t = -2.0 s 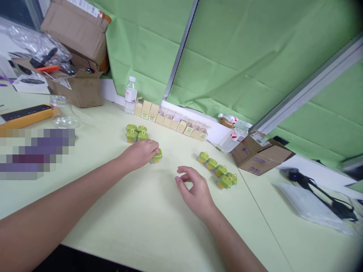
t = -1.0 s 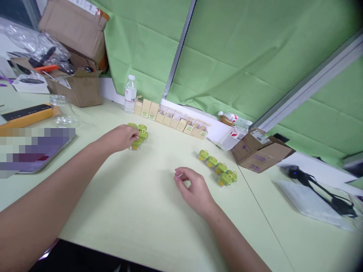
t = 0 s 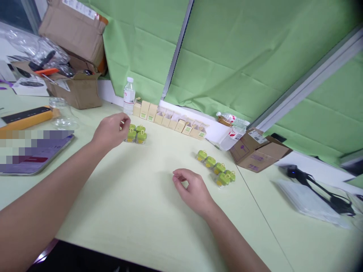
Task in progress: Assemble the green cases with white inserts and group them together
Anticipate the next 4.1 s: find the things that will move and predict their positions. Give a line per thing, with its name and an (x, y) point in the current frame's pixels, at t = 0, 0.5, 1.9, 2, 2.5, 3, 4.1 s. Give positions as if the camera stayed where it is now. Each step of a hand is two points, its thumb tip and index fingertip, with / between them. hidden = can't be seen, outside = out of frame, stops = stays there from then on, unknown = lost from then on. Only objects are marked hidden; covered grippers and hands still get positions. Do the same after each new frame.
green-lidded clear case: (124, 138) (117, 134) stops
green case lid: (223, 178) (220, 177) (186, 170) (185, 171) (175, 172) (177, 175) (175, 179)
clear plastic case base: (220, 182) (219, 182) (161, 166) (160, 159) (158, 157) stops
white insert: hidden hidden (184, 175) (183, 176) (174, 179) hidden hidden
left hand: (130, 123)/(130, 124) (163, 172)/(160, 178) (162, 173)/(170, 157) (161, 166)/(164, 152) (167, 177)/(183, 164) (169, 181)/(186, 175) (168, 182)/(189, 178)
right hand: (177, 178)/(173, 178) (228, 176)/(224, 170) (190, 163)/(191, 167) (189, 163)/(189, 167) (174, 176)/(174, 166) (171, 178)/(170, 168) (173, 186)/(170, 175)

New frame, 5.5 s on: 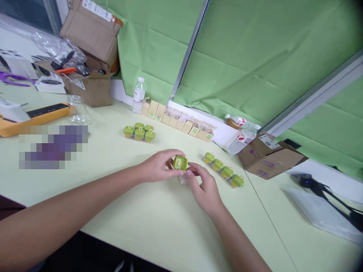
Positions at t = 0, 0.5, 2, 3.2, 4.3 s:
green case lid: (180, 162) (185, 160) (183, 171) (170, 180) (170, 180)
small yellow loop strap: hidden (174, 165) (191, 175) (171, 155) (198, 164)
left hand: (182, 174)/(186, 160) (183, 164)/(184, 156) (181, 174)/(177, 173) (174, 158)/(172, 155) (164, 150)/(168, 142)
right hand: (188, 172)/(186, 165) (187, 172)/(188, 168) (185, 176)/(187, 171) (174, 188)/(170, 178) (197, 165)/(200, 165)

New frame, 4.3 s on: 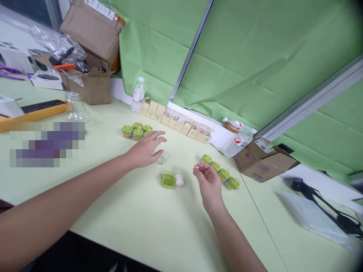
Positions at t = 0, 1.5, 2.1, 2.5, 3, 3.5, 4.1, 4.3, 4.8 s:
green case lid: (168, 181) (175, 175) (174, 180) (175, 181) (174, 181) (174, 179) (175, 181) (176, 180) (182, 176)
small yellow loop strap: (197, 166) (181, 174) hidden hidden hidden hidden hidden hidden hidden
left hand: (163, 150)/(167, 143) (169, 181)/(179, 171) (171, 188)/(180, 179) (172, 190)/(180, 182) (171, 191)/(178, 182) (172, 188)/(179, 180) (172, 191)/(183, 184) (174, 190)/(185, 182) (177, 183)/(189, 171)
right hand: (196, 167)/(198, 166) (185, 180)/(180, 176) (181, 182)/(174, 184) (181, 183)/(175, 185) (180, 183)/(175, 184) (182, 184)/(175, 182) (180, 185)/(174, 189) (181, 183)/(175, 185) (186, 174)/(185, 173)

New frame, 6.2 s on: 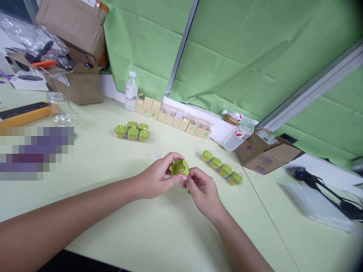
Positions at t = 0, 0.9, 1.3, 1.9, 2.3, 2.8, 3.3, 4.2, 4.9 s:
green case lid: (179, 168) (172, 161) (175, 167) (178, 168) (179, 167) (178, 169) (177, 171) (176, 168) (175, 171)
white insert: hidden (188, 171) (190, 165) (186, 168) (186, 170) (184, 172) (182, 174) (183, 169) (180, 176)
left hand: (185, 176)/(186, 163) (173, 169)/(179, 156) (175, 176)/(182, 161) (181, 179)/(182, 162) (181, 175)/(182, 162) (181, 172)/(182, 162) (180, 171)/(182, 163) (180, 168)/(183, 161) (178, 169)/(186, 166)
right hand: (184, 176)/(186, 182) (185, 174)/(191, 168) (192, 170)/(195, 164) (186, 176)/(189, 165) (186, 178)/(187, 167) (183, 179)/(185, 167) (183, 181)/(183, 168) (189, 172)/(187, 165) (180, 179)/(179, 177)

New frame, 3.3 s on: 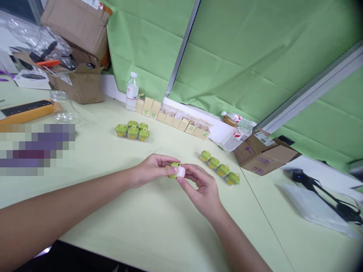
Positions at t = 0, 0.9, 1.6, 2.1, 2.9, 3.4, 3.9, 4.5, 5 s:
green case lid: (175, 169) (175, 166) (173, 169) (155, 133) (161, 152) (161, 153) (143, 141) (139, 140) (143, 138)
clear plastic case base: (157, 156) (157, 156) (157, 156) (157, 156) (160, 157) (160, 158) (150, 152) (139, 146) (140, 146)
small yellow loop strap: hidden hidden hidden (148, 130) (162, 149) (162, 151) hidden hidden hidden
left hand: (179, 170)/(180, 162) (178, 166)/(182, 159) (177, 167)/(184, 164) (162, 136)/(157, 128) (167, 156)/(163, 150) (166, 156)/(164, 152) (147, 147)/(150, 143) (142, 146)/(145, 140) (150, 141)/(150, 137)
right hand: (181, 179)/(181, 167) (187, 170)/(185, 164) (178, 177)/(177, 176) (179, 174)/(178, 175) (177, 177)/(174, 177) (177, 177)/(174, 177) (177, 177)/(175, 177) (178, 178)/(175, 178) (185, 174)/(182, 172)

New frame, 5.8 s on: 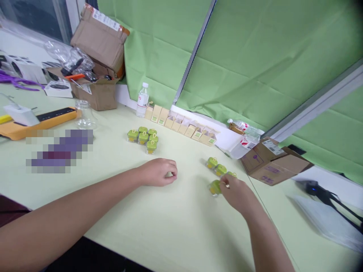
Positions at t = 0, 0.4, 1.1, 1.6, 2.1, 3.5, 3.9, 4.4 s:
green case lid: (216, 186) (181, 183) (193, 176) (186, 181) (186, 184) (179, 164) (180, 166) (183, 171)
clear plastic case base: (214, 191) (175, 183) (171, 164) (170, 159) (170, 159) hidden hidden hidden
white insert: hidden hidden (190, 182) (182, 185) hidden (194, 175) (186, 179) hidden
left hand: (173, 178)/(175, 181) (180, 195)/(189, 178) (174, 171)/(182, 158) (177, 185)/(193, 178) (177, 186)/(190, 182) (176, 174)/(184, 161) (184, 176)/(184, 162) (189, 172)/(193, 170)
right hand: (222, 183)/(220, 185) (185, 179)/(182, 179) (193, 175)/(192, 172) (184, 184)/(181, 174) (181, 185)/(177, 176) (190, 179)/(193, 168) (188, 180)/(189, 170) (187, 180)/(185, 178)

